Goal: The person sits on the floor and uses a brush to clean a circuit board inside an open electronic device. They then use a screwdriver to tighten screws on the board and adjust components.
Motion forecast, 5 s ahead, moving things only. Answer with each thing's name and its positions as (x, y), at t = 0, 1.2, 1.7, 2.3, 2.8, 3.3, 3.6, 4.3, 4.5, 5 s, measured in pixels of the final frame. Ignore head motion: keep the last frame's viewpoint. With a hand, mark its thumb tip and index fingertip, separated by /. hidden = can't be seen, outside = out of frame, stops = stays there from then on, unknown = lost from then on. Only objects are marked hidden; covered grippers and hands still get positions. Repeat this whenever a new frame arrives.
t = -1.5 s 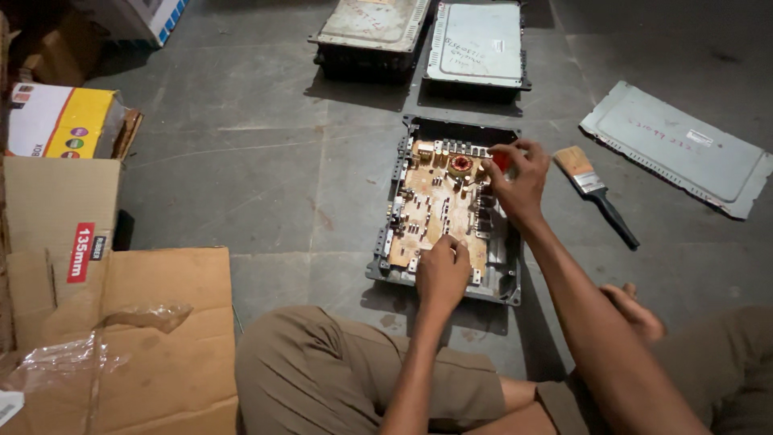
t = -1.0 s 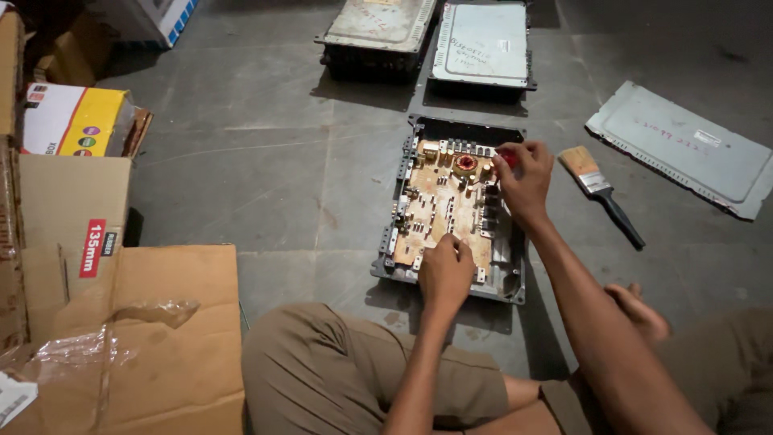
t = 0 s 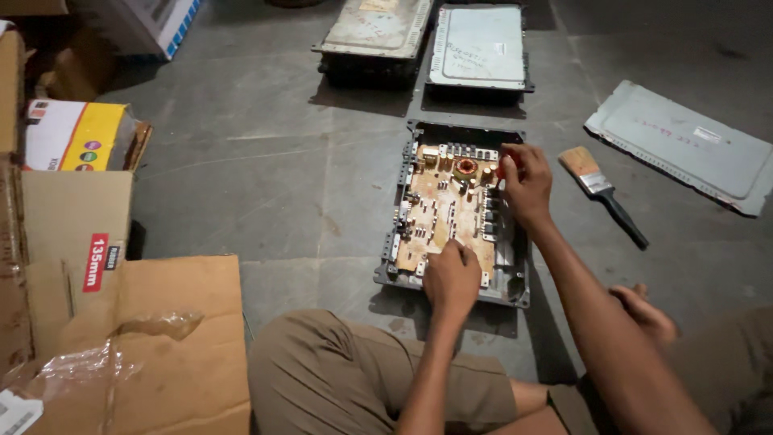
left hand: (467, 248)/(463, 253) (480, 241)/(479, 246) (481, 238)/(488, 245) (475, 243)/(484, 248) (472, 241)/(479, 250) (460, 242)/(471, 250) stops

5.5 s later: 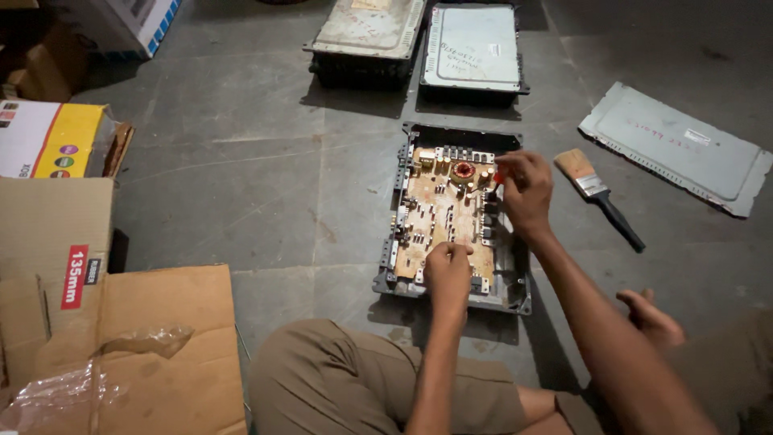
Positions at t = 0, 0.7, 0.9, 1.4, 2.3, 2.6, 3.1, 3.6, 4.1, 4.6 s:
left hand: (460, 247)/(471, 252) (459, 250)/(470, 253) (459, 250)/(470, 253) (460, 250)/(471, 254) (460, 247)/(470, 254) (459, 247)/(470, 253) (422, 230)/(456, 234) (383, 235)/(394, 237) (367, 228)/(388, 236) (387, 257)/(378, 290)
right hand: (505, 173)/(502, 161) (501, 170)/(509, 153) (508, 177)/(502, 156) (499, 169)/(493, 147) (491, 183)/(505, 181) (497, 185)/(500, 182) (452, 219)/(452, 217) (479, 199)/(480, 195) (472, 193)/(476, 188) (521, 169)/(535, 147)

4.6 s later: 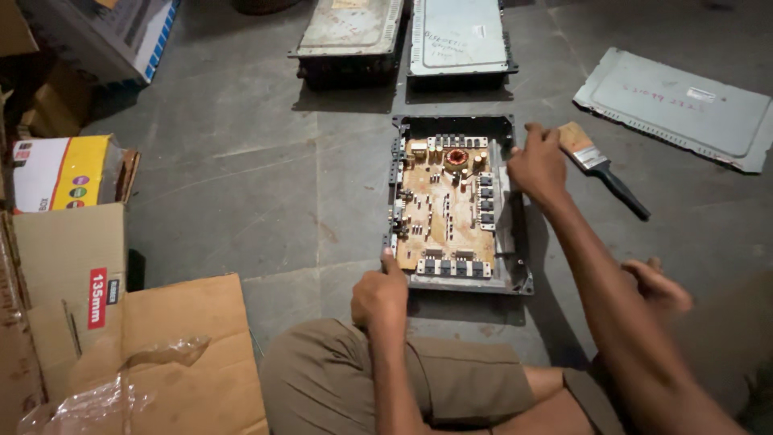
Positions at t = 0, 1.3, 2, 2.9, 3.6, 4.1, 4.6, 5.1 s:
open amplifier case with circuit board: (455, 203) (450, 199) (442, 195) (423, 181) (428, 177) (424, 195) (402, 184) (404, 182)
red-handled screwdriver: hidden hidden hidden hidden hidden hidden (505, 288) (458, 204)
left hand: (387, 252)/(384, 285) (364, 244)/(380, 279) (373, 238)/(381, 268) (462, 232)/(471, 252) (427, 238)/(440, 240) (401, 240)/(408, 244) (388, 226)/(381, 223) (417, 228)/(410, 239)
right hand: (515, 149)/(527, 125) (509, 153)/(525, 156) (516, 156)/(534, 151) (513, 146)/(522, 145) (536, 168)/(543, 166) (505, 255)/(522, 276) (465, 269)/(464, 265) (447, 205)/(451, 188)

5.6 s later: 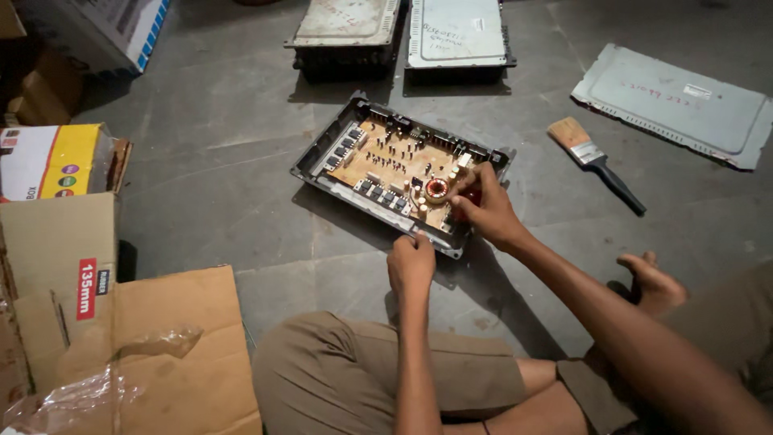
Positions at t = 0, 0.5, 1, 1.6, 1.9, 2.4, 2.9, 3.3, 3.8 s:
red-handled screwdriver: (464, 203) (454, 215) (456, 212) (447, 217) (450, 218) (448, 218) (449, 221) hidden hidden
left hand: (421, 231)/(420, 247) (421, 232)/(420, 245) (417, 231)/(419, 243) (419, 232)/(423, 243) (418, 232)/(422, 244) (418, 235)/(423, 245) (446, 233)/(434, 209) (435, 224)/(441, 212) (444, 219)/(445, 212)
right hand: (456, 200)/(468, 183) (452, 199)/(443, 201) (452, 197)/(446, 197) (441, 205)/(444, 198) (451, 199)/(448, 197) (441, 192)/(439, 192) (424, 203)/(445, 184) (437, 202)/(465, 195) (453, 217)/(460, 208)

